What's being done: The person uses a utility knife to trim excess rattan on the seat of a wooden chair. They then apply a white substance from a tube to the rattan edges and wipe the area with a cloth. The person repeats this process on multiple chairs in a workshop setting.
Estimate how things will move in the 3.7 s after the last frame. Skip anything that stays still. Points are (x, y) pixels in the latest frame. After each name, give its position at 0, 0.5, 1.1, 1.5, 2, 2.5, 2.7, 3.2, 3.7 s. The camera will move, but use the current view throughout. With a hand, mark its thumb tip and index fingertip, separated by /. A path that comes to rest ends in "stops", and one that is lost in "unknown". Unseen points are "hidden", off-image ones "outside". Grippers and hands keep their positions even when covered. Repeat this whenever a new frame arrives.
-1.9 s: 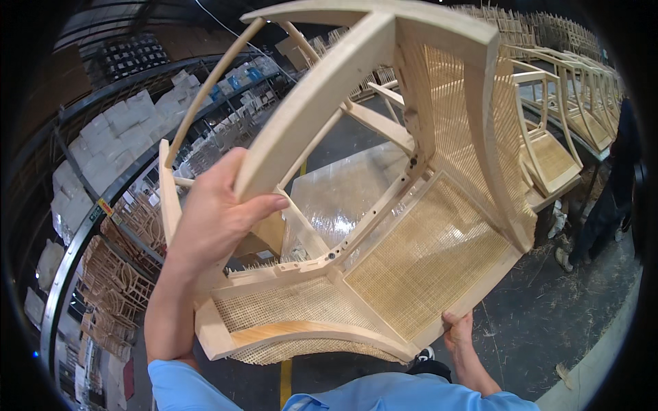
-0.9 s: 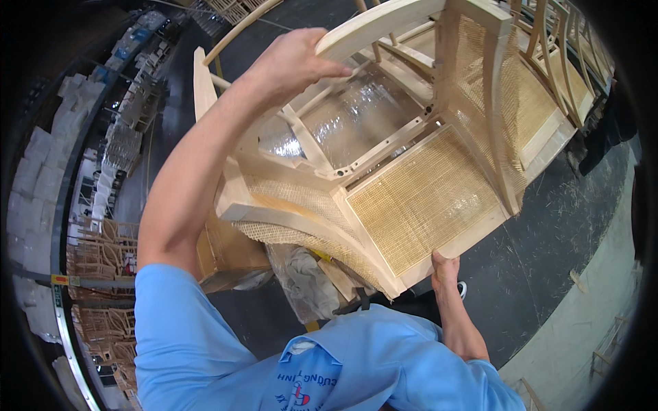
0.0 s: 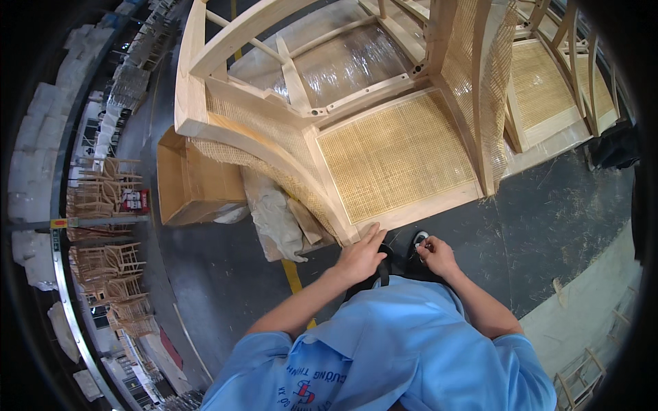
yellow utility knife: hidden (293, 189) (293, 189) (293, 189) (293, 189) (293, 189) (293, 189) (293, 173) (358, 249)
left hand: (382, 255)/(382, 230) (392, 240)/(384, 229) (388, 234)/(380, 226) (377, 242)/(368, 232) (375, 238)/(366, 207) (385, 234)/(377, 206) (399, 257)/(396, 229) (345, 352)/(341, 347) (373, 301)/(368, 288)
right hand: (419, 247)/(422, 248) (405, 233)/(397, 210) (407, 232)/(397, 206) (399, 233)/(391, 209) (407, 224)/(416, 192) (427, 219)/(428, 191) (407, 220)/(402, 206) (289, 183)/(291, 170) (366, 250)/(357, 237)

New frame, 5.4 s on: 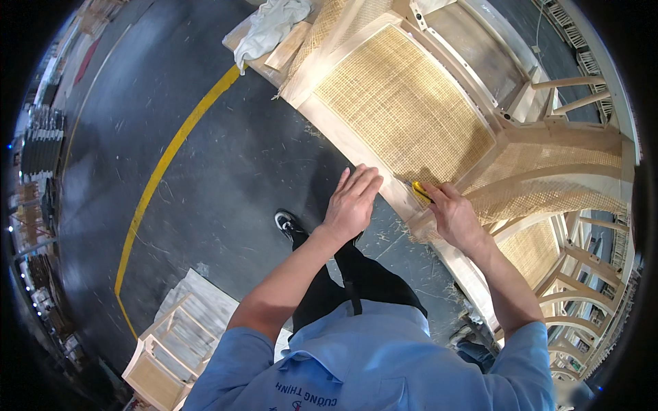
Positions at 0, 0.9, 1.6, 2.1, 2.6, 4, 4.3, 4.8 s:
yellow utility knife: (421, 190) (421, 189) (420, 189) (420, 188) (419, 189) (438, 192) (434, 190) (422, 189)
left hand: (370, 196)/(383, 177) (363, 187)/(384, 164) (364, 187)/(384, 164) (363, 187)/(384, 164) (361, 185)/(383, 163) (379, 202)/(396, 181) (381, 201)/(394, 178) (378, 199)/(387, 177)
right hand: (434, 207)/(427, 185) (440, 208)/(426, 182) (435, 205)/(426, 182) (437, 204)/(426, 182) (442, 208)/(425, 182) (452, 218)/(447, 189) (447, 212)/(444, 185) (436, 205)/(428, 181)

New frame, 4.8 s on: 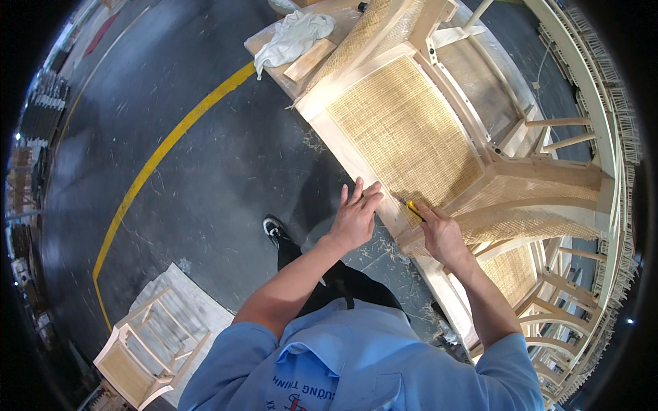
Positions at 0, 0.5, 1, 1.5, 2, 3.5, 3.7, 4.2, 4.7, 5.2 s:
yellow utility knife: (413, 209) (412, 208) (410, 210) (431, 224) (413, 207) (421, 213) (430, 231) (430, 223) (430, 209) (413, 209)
left hand: (370, 215)/(381, 195) (369, 214)/(379, 195) (366, 211)/(376, 196) (380, 226)/(397, 204) (373, 222)/(389, 204) (370, 217)/(382, 191) (377, 220)/(389, 197) (379, 217)/(389, 197) (385, 194)/(377, 177) (380, 192)/(375, 178)
right hand: (424, 225)/(419, 202) (424, 224)/(418, 202) (428, 230)/(416, 205) (440, 248)/(441, 222) (423, 223)/(419, 201) (433, 237)/(428, 211) (438, 254)/(440, 228) (438, 244)/(440, 219) (438, 231)/(439, 206) (424, 226)/(420, 203)

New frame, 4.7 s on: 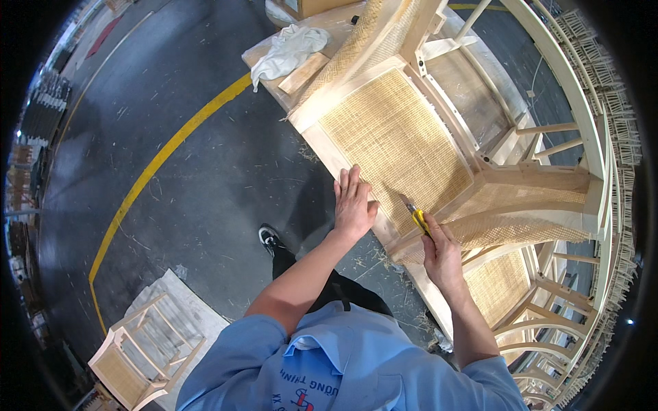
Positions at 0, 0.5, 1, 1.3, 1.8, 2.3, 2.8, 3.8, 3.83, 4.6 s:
yellow utility knife: (418, 217) (402, 218) (401, 219) (403, 219) (391, 241) (375, 240) (329, 37) (336, 55) stops
left hand: (376, 203)/(368, 186) (371, 201)/(366, 188) (370, 201)/(365, 185) (363, 192)/(355, 165) (323, 150)/(312, 150) (334, 141)/(331, 141) (283, 164)/(290, 160) (221, 106)/(226, 95) (225, 92)/(230, 80) (266, 43)/(276, 26)
right hand: (427, 239)/(427, 214) (413, 233)/(410, 211) (411, 233)/(407, 212) (414, 236)/(411, 213) (395, 258)/(399, 235) (374, 257)/(380, 236) (316, 49)/(333, 33) (311, 177)/(311, 176) (312, 177)/(312, 176) (303, 151)/(309, 151)

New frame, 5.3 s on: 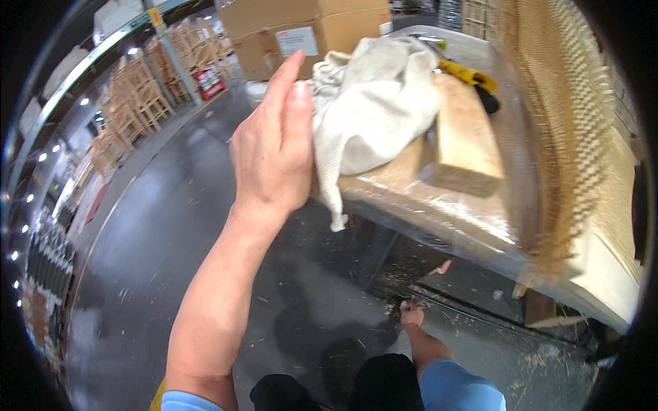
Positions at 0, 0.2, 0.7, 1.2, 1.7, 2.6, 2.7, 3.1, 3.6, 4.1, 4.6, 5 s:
small white glue bottle: (404, 306) (412, 356) outside hidden hidden hidden hidden hidden hidden hidden hidden hidden
left hand: (298, 88)/(295, 61) (288, 115)/(296, 88) unknown
right hand: (401, 306)/(404, 301) (409, 357)/(407, 349) outside unknown

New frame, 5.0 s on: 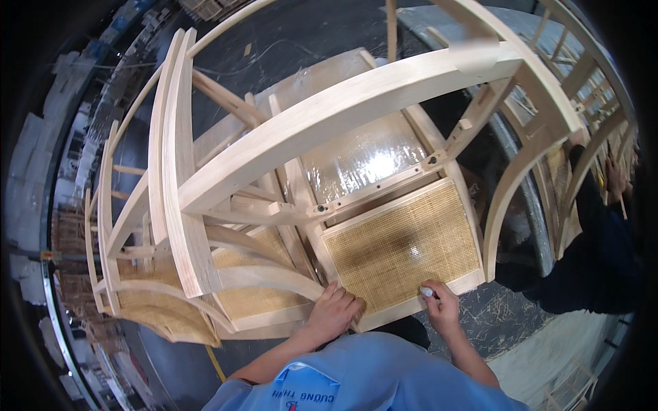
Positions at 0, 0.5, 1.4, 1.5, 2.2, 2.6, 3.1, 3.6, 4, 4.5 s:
small white glue bottle: (427, 292) (432, 275) (407, 274) (408, 273) (406, 272) (411, 282) (415, 293) (417, 338) (452, 364) (474, 372)
thin stick tool with wrapped tip: hidden hidden hidden hidden hidden hidden hidden hidden (551, 254) (511, 304)
left hand: (354, 311)/(360, 302) (359, 310)/(364, 297) (333, 308)/(331, 298) (333, 307)/(331, 297) (345, 303)/(343, 289) (350, 301)/(348, 285) (347, 312)/(346, 293) (371, 303)/(378, 292) (528, 245)/(519, 239) (537, 301)/(541, 278)
right hand: (429, 295)/(426, 286) (435, 279)/(429, 269) (411, 281)/(407, 267) (411, 278)/(407, 264) (409, 278)/(405, 264) (414, 287)/(410, 273) (418, 295)/(417, 283) (415, 340)/(419, 333) (451, 365)/(455, 359) (471, 373)/(473, 366)

